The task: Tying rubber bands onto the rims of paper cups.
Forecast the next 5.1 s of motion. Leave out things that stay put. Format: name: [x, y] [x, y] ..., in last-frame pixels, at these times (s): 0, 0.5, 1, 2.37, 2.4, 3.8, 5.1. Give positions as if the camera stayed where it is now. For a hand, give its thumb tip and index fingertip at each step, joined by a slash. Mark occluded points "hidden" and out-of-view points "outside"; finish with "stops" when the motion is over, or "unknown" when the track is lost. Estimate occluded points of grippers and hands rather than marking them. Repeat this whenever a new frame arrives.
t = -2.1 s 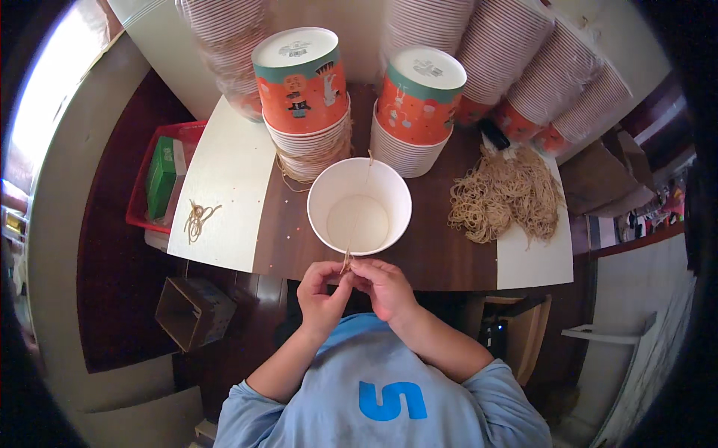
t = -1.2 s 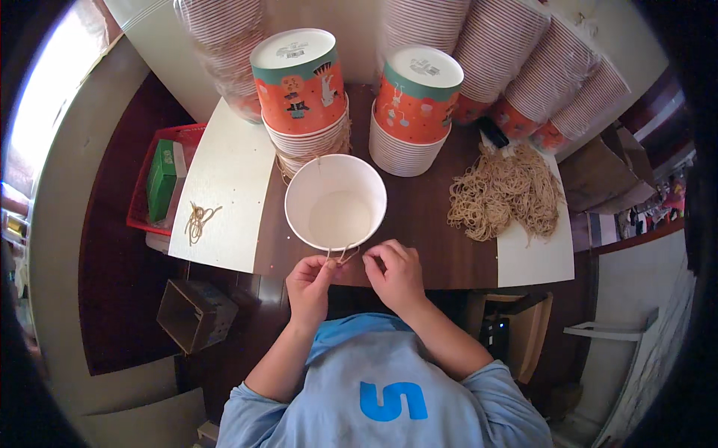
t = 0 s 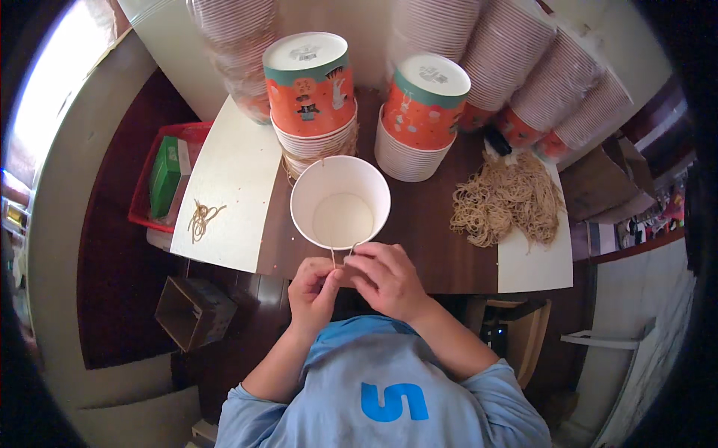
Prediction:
orange printed paper cup: [340, 203] [343, 215] [359, 209] [310, 82] stops
orange printed paper cup: [426, 101] [426, 101] [426, 101] [426, 101] [426, 101] [510, 9] [397, 230]
left hand: [337, 270]/[339, 269] [309, 257]/[314, 265] [323, 255]/[323, 258] [314, 111]/[265, 78] [313, 116]/[267, 85] [338, 226]/[318, 205] [331, 223]/[318, 206]
right hand: [358, 274]/[354, 258] [358, 264]/[360, 259] [382, 193]/[390, 175] [338, 99]/[346, 81] [338, 105]/[346, 88] [580, 65]/[590, 51] [434, 224]/[432, 215]

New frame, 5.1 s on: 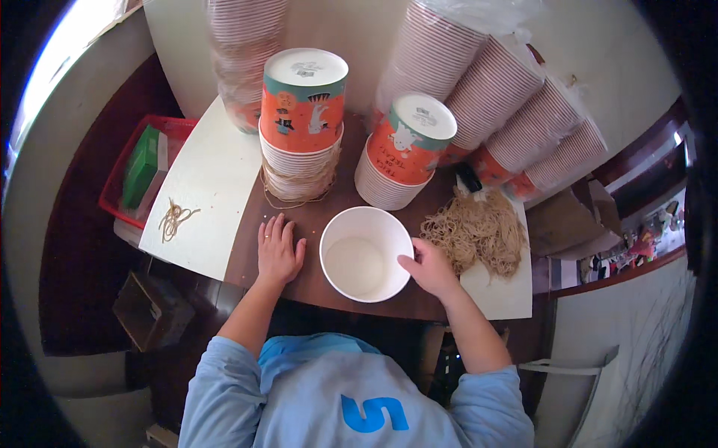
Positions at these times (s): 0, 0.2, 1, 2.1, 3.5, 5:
orange printed paper cup: [366, 254] [368, 256] [351, 273] [354, 293] [354, 267] [354, 260]
left hand: [302, 241]/[290, 223] [295, 234]/[289, 222] [324, 240]/[327, 234] [323, 259]/[328, 253] [321, 235]/[311, 238] [388, 268]/[402, 235]
right hand: [402, 251]/[400, 243] [396, 232]/[393, 226] [376, 233]/[373, 232] [380, 251]/[378, 251] [379, 219]/[376, 217] [517, 225]/[509, 226]

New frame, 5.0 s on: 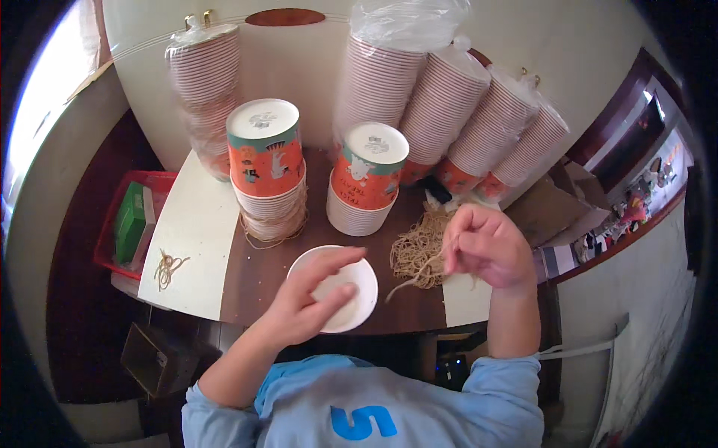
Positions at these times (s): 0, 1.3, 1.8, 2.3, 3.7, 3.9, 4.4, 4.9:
tan twine piece: [417, 274] [341, 324] [342, 326] [341, 334] [333, 358] [331, 361] [354, 311] [299, 274]
left hand: [351, 289]/[359, 258] [329, 313]/[349, 333] [332, 324]/[343, 336] [332, 328]/[342, 338] [318, 372]/[327, 360] [316, 374]/[326, 364] [274, 287]/[276, 277] [284, 275]/[287, 270]
right hand: [462, 231]/[454, 233] [354, 326]/[348, 316] [353, 327]/[348, 321] [350, 335]/[350, 330] [340, 360]/[339, 357] [337, 365]/[336, 363] [313, 284]/[316, 285] [301, 274]/[303, 276]

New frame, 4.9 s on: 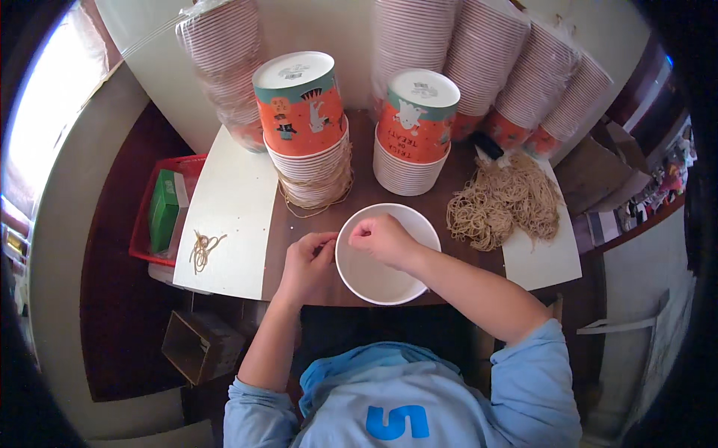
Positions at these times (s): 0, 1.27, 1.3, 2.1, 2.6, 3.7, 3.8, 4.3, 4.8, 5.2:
orange printed paper cup: [387, 254] [397, 247] [397, 248] [398, 223] [397, 223] [395, 218] [396, 218] [396, 218] [390, 220] [357, 215]
tan twine piece: [350, 241] [350, 252] [351, 251] [370, 281] [369, 280] [365, 272] [365, 273] [364, 272] [367, 272] [356, 269]
left hand: [333, 243]/[336, 237] [344, 265]/[344, 261] [345, 267]/[344, 264] [367, 299]/[371, 300] [375, 303]/[375, 300] [364, 284]/[368, 287] [363, 284]/[367, 287] [361, 286]/[364, 285] [359, 283]/[363, 271] [355, 279]/[360, 281]
right hand: [352, 240]/[354, 243] [359, 256]/[356, 251] [363, 257]/[359, 250] [379, 307]/[374, 302] [381, 296]/[381, 294] [377, 301]/[382, 291] [378, 299]/[383, 291] [377, 298]/[377, 291] [380, 288]/[382, 282] [368, 272]/[364, 266]

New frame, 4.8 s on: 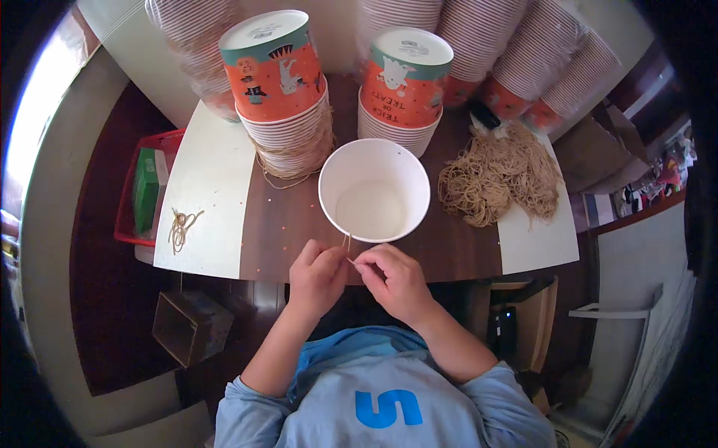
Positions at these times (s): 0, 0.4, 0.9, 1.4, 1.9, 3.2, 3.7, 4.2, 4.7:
orange printed paper cup: [374, 190] [337, 185] [314, 197] stops
tan twine piece: [348, 249] [336, 245] [335, 253] [336, 259] [337, 253] [337, 252] [338, 250] [335, 254] [331, 252]
left hand: [340, 260]/[344, 247] [335, 255]/[341, 257] [329, 260]/[332, 261] [337, 268]/[328, 261] [337, 270]/[332, 263] [326, 263]/[324, 253] [332, 258]/[335, 254] [327, 260]/[331, 258] [322, 258]/[331, 260]
right hand: [361, 266]/[364, 260] [349, 248]/[345, 241] [343, 254]/[330, 253] [348, 253]/[337, 254] [346, 257]/[335, 257] [347, 254]/[347, 254] [347, 259]/[348, 256] [352, 262]/[351, 247] [348, 265]/[344, 259]

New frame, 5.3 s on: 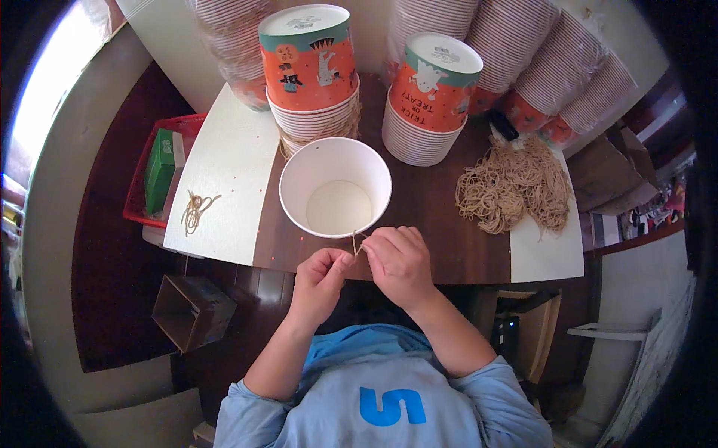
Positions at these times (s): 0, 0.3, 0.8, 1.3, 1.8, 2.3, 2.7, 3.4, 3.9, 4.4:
orange printed paper cup: [335, 187] [333, 187] [336, 194] [378, 218] [391, 206] stops
tan twine piece: [356, 248] [348, 262] [371, 285] [352, 269] [401, 240] [384, 264] [380, 271] [413, 231] [420, 226] [422, 224]
left hand: [346, 256]/[351, 260] [339, 283]/[346, 285] [364, 321]/[368, 319] [268, 302]/[271, 307] [349, 256]/[359, 264] [353, 282]/[368, 287] [357, 299]/[360, 283] [350, 281]/[348, 250] [353, 264]/[363, 271] [351, 272]/[354, 266]
right hand: [370, 249]/[370, 244] [372, 256]/[370, 239] [366, 250]/[362, 243] [440, 235]/[436, 229] [347, 296]/[332, 231] [392, 251]/[390, 248] [386, 294]/[381, 236] [369, 277]/[369, 269] [371, 265]/[371, 259] [371, 266]/[370, 262]

